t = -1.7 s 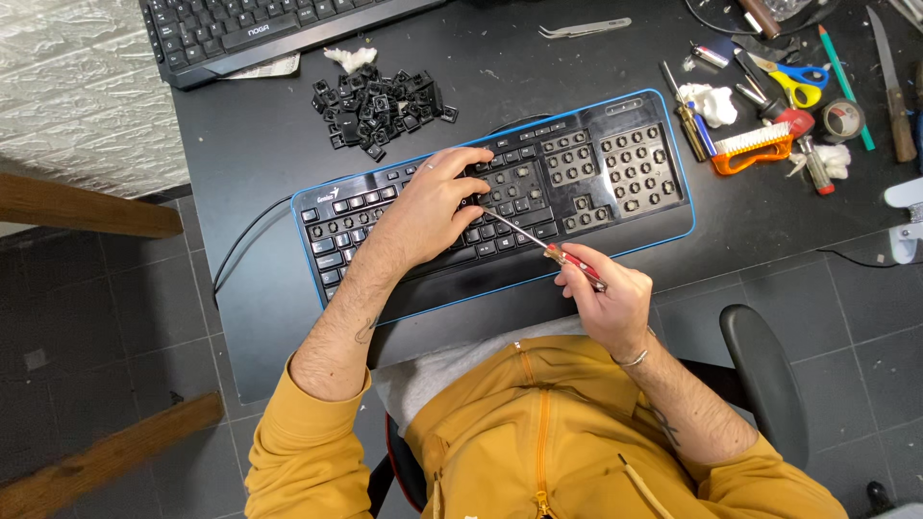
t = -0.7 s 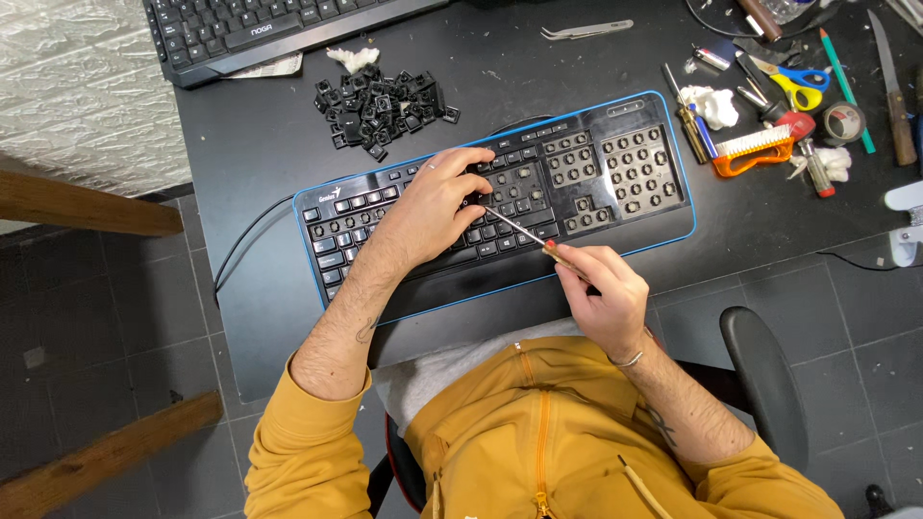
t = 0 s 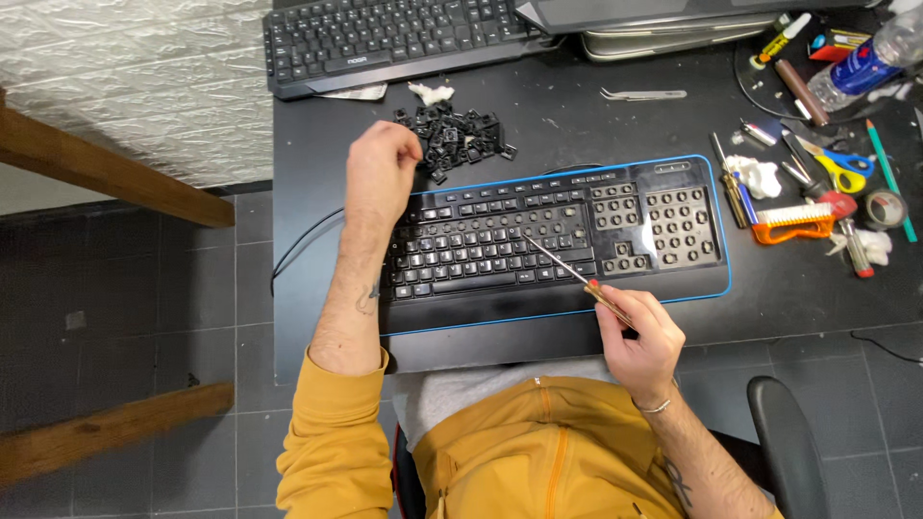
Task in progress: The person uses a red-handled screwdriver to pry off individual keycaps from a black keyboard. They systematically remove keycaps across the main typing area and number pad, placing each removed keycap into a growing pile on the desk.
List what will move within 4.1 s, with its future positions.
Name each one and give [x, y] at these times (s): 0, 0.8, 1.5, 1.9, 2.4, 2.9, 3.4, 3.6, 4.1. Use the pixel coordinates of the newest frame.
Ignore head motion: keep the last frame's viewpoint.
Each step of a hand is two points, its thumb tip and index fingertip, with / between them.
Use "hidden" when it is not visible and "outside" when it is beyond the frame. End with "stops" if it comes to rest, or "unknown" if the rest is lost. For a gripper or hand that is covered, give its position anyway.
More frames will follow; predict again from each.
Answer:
red-handled screwdriver: [588, 285] [594, 291] [586, 293] [578, 294] [559, 283] [569, 287] stops
left hand: [414, 153]/[416, 156] [472, 197]/[481, 197] [508, 249]/[519, 248] [508, 248]/[521, 245] [508, 249]/[522, 247] [509, 245]/[519, 228] stops
right hand: [601, 301]/[602, 291] [606, 307]/[610, 294] [598, 308]/[604, 303] [590, 307]/[596, 301] [566, 296]/[573, 288] [578, 304]/[581, 292] stops

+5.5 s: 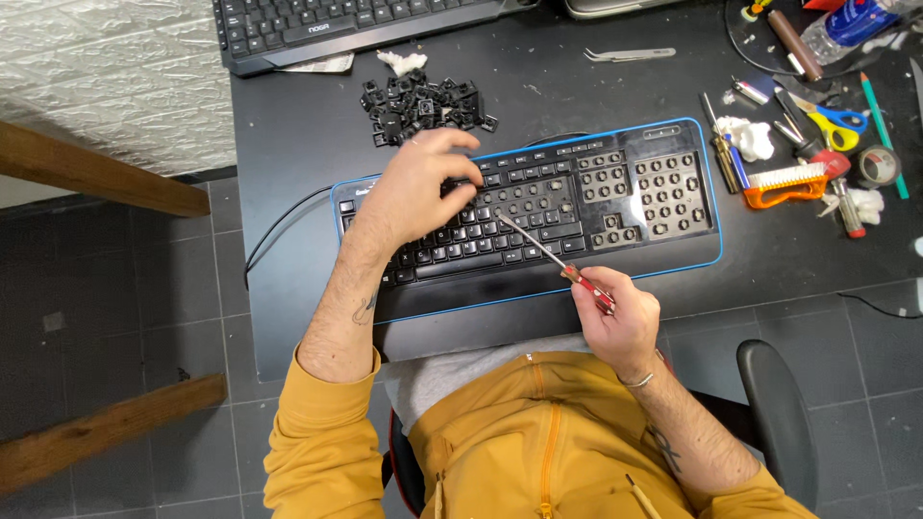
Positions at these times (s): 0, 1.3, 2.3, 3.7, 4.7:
left hand: [470, 192]/[475, 187] [476, 228]/[496, 228] [478, 228]/[483, 208] [500, 225]/[497, 206] [391, 135]/[392, 97]
right hand: [580, 284]/[584, 275] [568, 290]/[570, 284] [556, 284]/[556, 269] [588, 285]/[596, 266] [565, 288]/[569, 267]

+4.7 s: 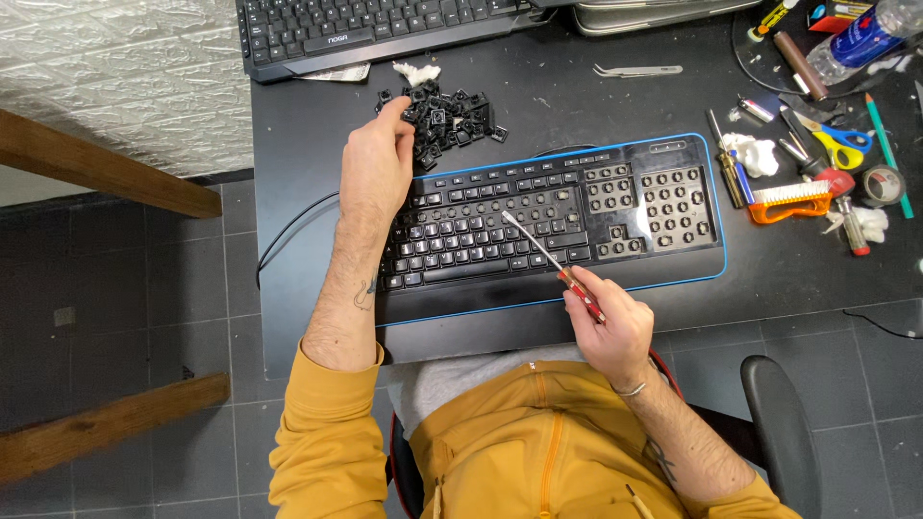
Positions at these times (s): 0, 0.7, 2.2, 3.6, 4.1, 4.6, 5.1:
red-handled screwdriver: [562, 271] [556, 272] [566, 280] [530, 263] [535, 271] [539, 278] [539, 279]
left hand: [405, 139]/[408, 103] [460, 207]/[466, 187] [496, 197]/[471, 179] [473, 230]/[493, 228] [477, 229]/[484, 208] stops
right hand: [570, 292]/[574, 271] [565, 292]/[568, 273] [573, 298]/[573, 287] [538, 275]/[535, 269] [545, 291]/[542, 275] [550, 297]/[547, 276] [553, 299]/[551, 279]

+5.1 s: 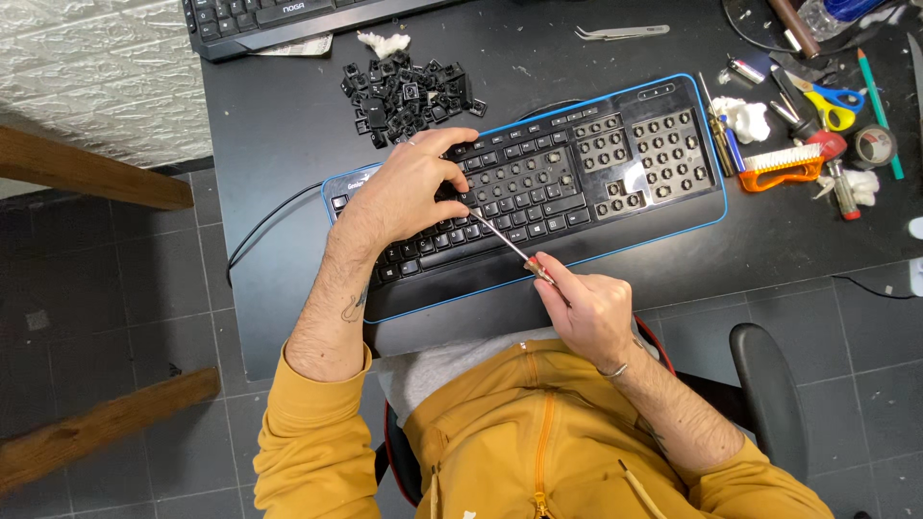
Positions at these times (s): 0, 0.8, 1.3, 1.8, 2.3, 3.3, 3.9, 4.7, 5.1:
red-handled screwdriver: [529, 262] [530, 256] [531, 259] [533, 259] [543, 255] [510, 255] [510, 253] [516, 262] [514, 261]
black keycap: [466, 199] [464, 198] [383, 114] hidden hidden hidden hidden hidden hidden
left hand: [467, 214]/[464, 195] [465, 215]/[460, 195] [387, 127]/[379, 108] [389, 124]/[391, 99] [446, 207]/[449, 193] [451, 221]/[465, 215] [452, 221]/[461, 202] [447, 220]/[454, 200] [448, 220]/[453, 198]
right hand: [544, 283]/[542, 262] [546, 275]/[541, 257] [546, 275]/[540, 255] [547, 277]/[542, 258] [559, 282]/[562, 266] [524, 274]/[529, 262] stops

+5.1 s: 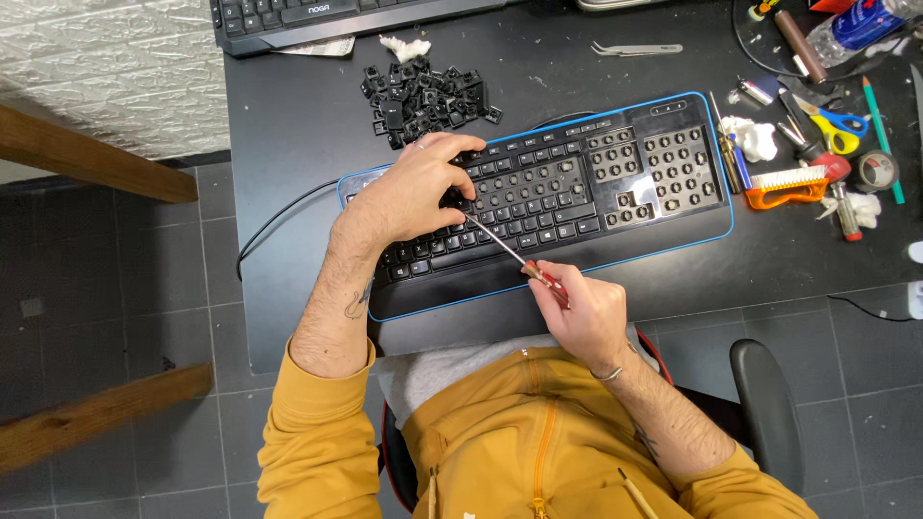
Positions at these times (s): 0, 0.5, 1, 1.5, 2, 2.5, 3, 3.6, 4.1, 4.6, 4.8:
red-handled screwdriver: [526, 267] [540, 266] [538, 267] [539, 267] [555, 276] [538, 293] [530, 282] [501, 261] [513, 265] stops
black keycap: [466, 206] [432, 132] [393, 115] hidden hidden hidden hidden hidden hidden hidden hidden
black keycap: hidden hidden hidden hidden hidden [456, 227] [456, 227] [456, 227] [453, 208] stops
left hand: [464, 223]/[470, 202] [430, 145]/[440, 120] [393, 122]/[403, 106] [384, 111]/[396, 81] [447, 223]/[462, 208] [448, 228]/[463, 226] [447, 230]/[462, 224] [446, 228]/[463, 226] [446, 220]/[459, 202] [447, 222]/[453, 203] [447, 222]/[452, 204]
right hand: [539, 282]/[543, 270] [548, 279]/[551, 266] [549, 282]/[552, 269] [550, 282]/[553, 269] [565, 296]/[574, 286] [550, 308]/[556, 298] [539, 299]/[546, 288] [513, 282]/[520, 265] [525, 287]/[526, 270] stops

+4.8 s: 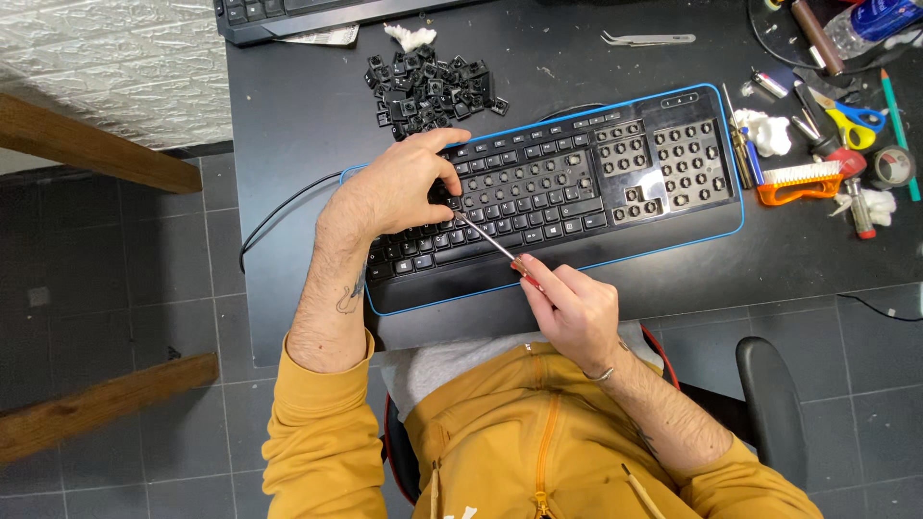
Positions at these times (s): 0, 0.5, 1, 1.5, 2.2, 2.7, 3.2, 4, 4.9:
red-handled screwdriver: [516, 264] [525, 266] [523, 264] [527, 263] [525, 279] [506, 271] [495, 256] [506, 263] [510, 262]
black keycap: [456, 203] [450, 173] [404, 110] hidden hidden hidden hidden hidden hidden
black keycap: hidden hidden hidden hidden [440, 226] [440, 226] [440, 218] [439, 207] [426, 132]
left hand: [452, 216]/[456, 198] [446, 191]/[447, 170] [398, 113]/[403, 104] [435, 169]/[451, 144] [435, 230]/[451, 223] [431, 232]/[452, 224] [434, 230]/[452, 217] [433, 222]/[447, 202] [431, 150]/[435, 121]
right hand: [528, 283]/[524, 263] [536, 282]/[534, 263] [536, 282]/[532, 263] [540, 283]/[537, 265] [536, 296]/[541, 281] [520, 293]/[525, 277] [510, 275]/[511, 258] [519, 282]/[518, 267] [524, 282]/[525, 262]

